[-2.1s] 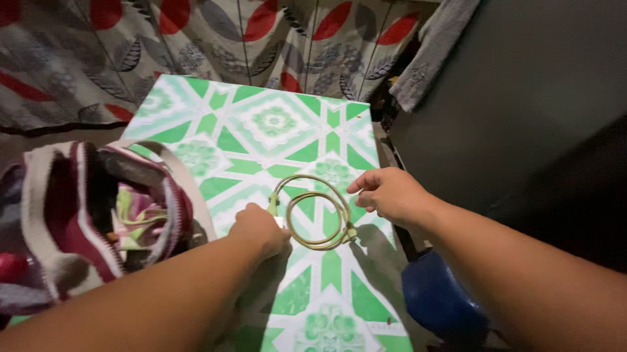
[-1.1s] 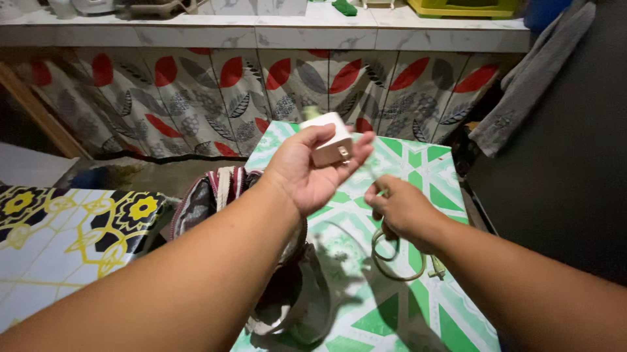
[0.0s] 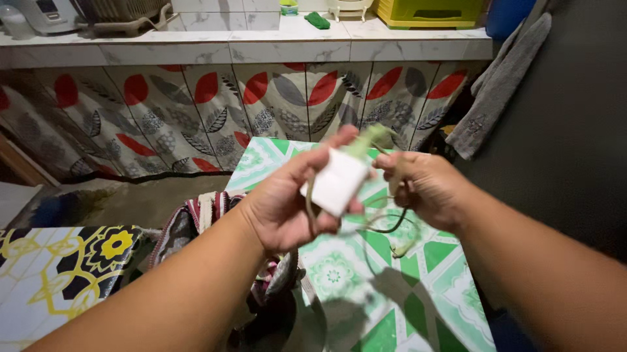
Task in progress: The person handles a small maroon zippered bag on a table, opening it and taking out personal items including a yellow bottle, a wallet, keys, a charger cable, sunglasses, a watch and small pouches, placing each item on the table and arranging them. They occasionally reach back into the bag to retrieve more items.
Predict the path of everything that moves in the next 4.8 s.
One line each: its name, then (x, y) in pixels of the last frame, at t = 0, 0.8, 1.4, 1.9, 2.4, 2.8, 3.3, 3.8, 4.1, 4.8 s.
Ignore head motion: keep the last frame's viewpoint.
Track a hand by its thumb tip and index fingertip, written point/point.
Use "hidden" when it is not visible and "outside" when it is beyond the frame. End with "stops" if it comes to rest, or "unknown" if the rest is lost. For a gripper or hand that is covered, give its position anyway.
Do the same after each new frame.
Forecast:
white charger with olive-green cable: (343, 180) (345, 194) (340, 139) (305, 183) (359, 227) (363, 213) (347, 204) (299, 206) (290, 191) hidden
maroon zippered bag: (230, 244) (230, 244) (230, 244) (230, 244) (230, 244) (230, 244) (230, 244) (230, 244) (246, 274) (219, 291)
left hand: (322, 145)/(353, 129) (349, 196)/(365, 189) (324, 128)/(336, 86) (315, 156)/(316, 133) (367, 182)/(379, 211) (349, 180)/(375, 191) (341, 182)/(343, 186) (278, 159)/(282, 168) (231, 230)/(206, 198) (233, 237)/(189, 208)
right hand: (385, 161)/(380, 169) (359, 173)/(354, 167) (397, 168)/(390, 179) (362, 228)/(339, 215) (358, 171)/(350, 166) (352, 151)/(347, 163) (340, 155)/(343, 174) (290, 198)/(282, 148) (280, 182)/(283, 143) (235, 246)/(231, 204)

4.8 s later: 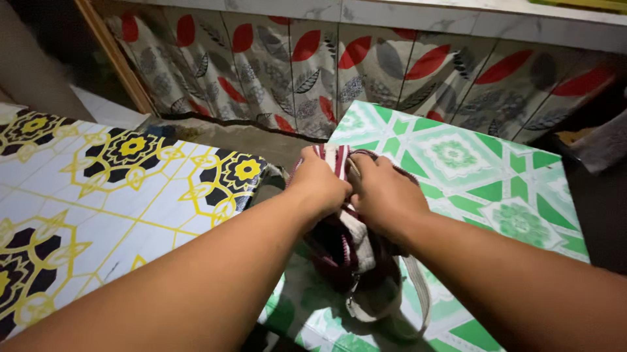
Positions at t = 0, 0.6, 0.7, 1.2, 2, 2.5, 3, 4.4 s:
maroon zippered bag: (351, 235) (355, 227) (353, 224) (365, 216) (357, 227) (353, 228) (353, 236) (344, 233)
left hand: (349, 191)/(310, 155) (355, 184)/(343, 177) (358, 181)/(351, 184) (364, 176)/(341, 167) (377, 189)/(382, 186) (329, 145)/(336, 150) (341, 156)/(344, 159) (358, 162)/(362, 157)
right hand: (354, 200)/(355, 159) (343, 220)/(333, 196) (341, 221)/(331, 196) (401, 180)/(404, 173) (389, 153)/(394, 170) (359, 147)/(352, 163) (351, 157)/(347, 167) (376, 146)/(376, 140)

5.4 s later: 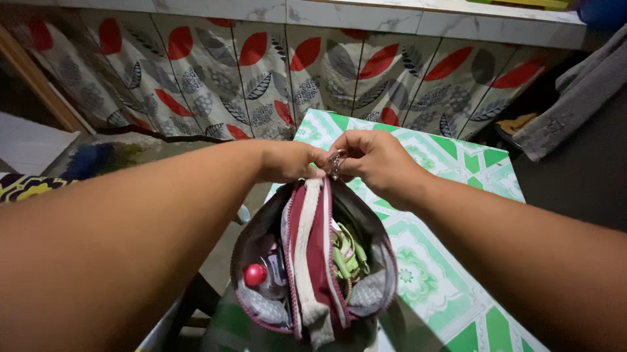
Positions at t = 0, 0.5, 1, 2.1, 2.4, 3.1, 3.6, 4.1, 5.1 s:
maroon zippered bag: (313, 259) (308, 241) (311, 245) (324, 250) (322, 244) (335, 253) (331, 261) (323, 258) (320, 264)
left hand: (322, 177)/(330, 179) (306, 167)/(321, 168) (315, 157)/(317, 161) (273, 178)/(271, 208) (287, 162)/(293, 171) (298, 174)/(291, 169) (302, 198)/(311, 187) (306, 214)/(295, 209) (320, 191)/(304, 198)
right hand: (333, 163)/(331, 163) (358, 205)/(354, 199) (396, 332)/(384, 320) (333, 191)/(333, 196) (336, 190)/(343, 168) (313, 185)/(294, 187) (302, 187)/(294, 190) (314, 181)/(300, 180) (317, 249)/(321, 236)

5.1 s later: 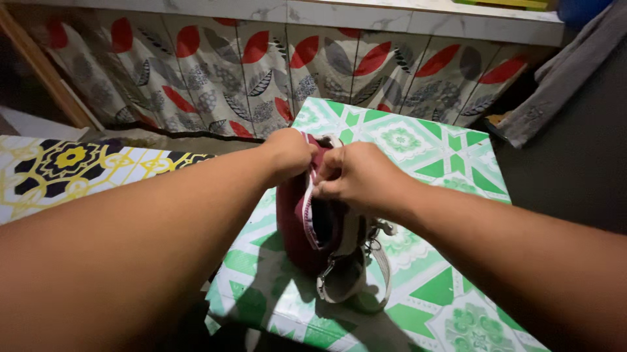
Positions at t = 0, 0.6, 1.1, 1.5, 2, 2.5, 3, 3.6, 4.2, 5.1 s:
maroon zippered bag: (321, 215) (320, 197) (323, 193) (319, 206) (322, 201) (322, 200) (318, 203) (317, 201) (317, 200) (328, 201)
left hand: (321, 160)/(308, 165) (311, 163)/(299, 169) (310, 154)/(300, 166) (306, 165)/(300, 181) (333, 205)/(308, 196) (339, 194)/(331, 198) (308, 164)/(291, 164) (300, 176)/(282, 159) (314, 187)/(293, 189) (302, 191)/(295, 186)
right hand: (318, 193)/(322, 185) (326, 269)/(316, 262) (341, 132)/(346, 143) (333, 155)/(342, 163) (351, 243)/(372, 244) (354, 246)/(368, 249) (331, 188)/(357, 193) (327, 234)/(363, 217) (349, 213)/(350, 205) (334, 125)/(343, 120)

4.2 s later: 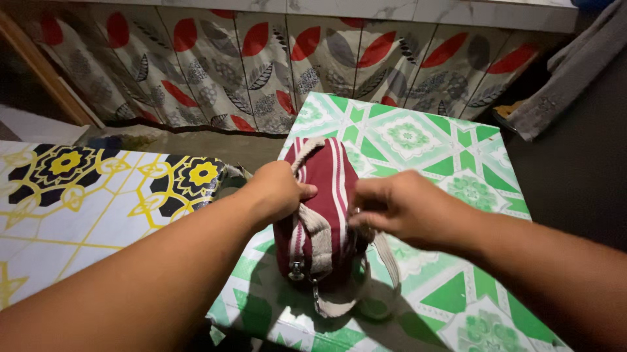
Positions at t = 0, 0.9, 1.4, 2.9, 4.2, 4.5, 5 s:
white charger with olive-green cable: hidden (339, 193) (339, 193) (314, 179) (474, 188) (471, 207) (485, 219)
maroon zippered bag: (319, 207) (325, 203) (321, 205) (322, 210) (390, 195) (393, 207) (367, 199)
pink and green plaid cloth: hidden (339, 203) (339, 203) hidden hidden (381, 198) (339, 195)
left hand: (316, 192)/(293, 193) (303, 197)/(295, 191) (318, 169)/(305, 144) (297, 174)/(301, 172) (379, 169)/(385, 168) (356, 174)/(361, 172) (336, 212)/(319, 186)
right hand: (354, 225)/(354, 215) (337, 125)/(346, 119) (336, 145)/(332, 130) (321, 199)/(340, 166) (460, 196)/(467, 208) (461, 215)/(460, 223) (451, 185)/(461, 151)

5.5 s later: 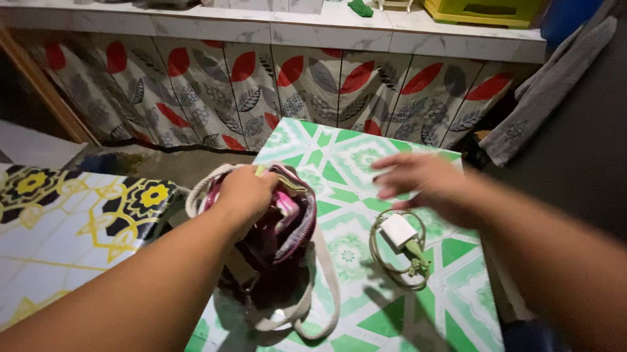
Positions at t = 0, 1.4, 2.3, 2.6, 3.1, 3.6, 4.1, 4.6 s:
maroon zippered bag: (263, 230) (263, 230) (263, 230) (263, 230) (249, 235) (251, 239) (242, 234) (253, 230)
pink and green plaid cloth: (279, 196) (283, 193) (366, 233) (370, 251) (333, 259) stops
pink and white plastic sachet: hidden hidden (285, 221) (285, 221) (285, 221) (293, 197) (302, 172) (311, 147)
left hand: (273, 178)/(272, 183) (275, 173)/(269, 174) (361, 202)/(354, 196) (376, 238)/(373, 236) (236, 216)/(244, 193) (234, 211)/(250, 187) (241, 217)/(255, 184) (240, 200)/(257, 175)
right hand: (375, 176)/(369, 168) (410, 124)/(410, 124) (385, 198)/(375, 185) (378, 212)/(369, 200) (278, 202)/(277, 199) (285, 237)/(299, 229) (280, 227)/(294, 221) (348, 140)/(344, 149)

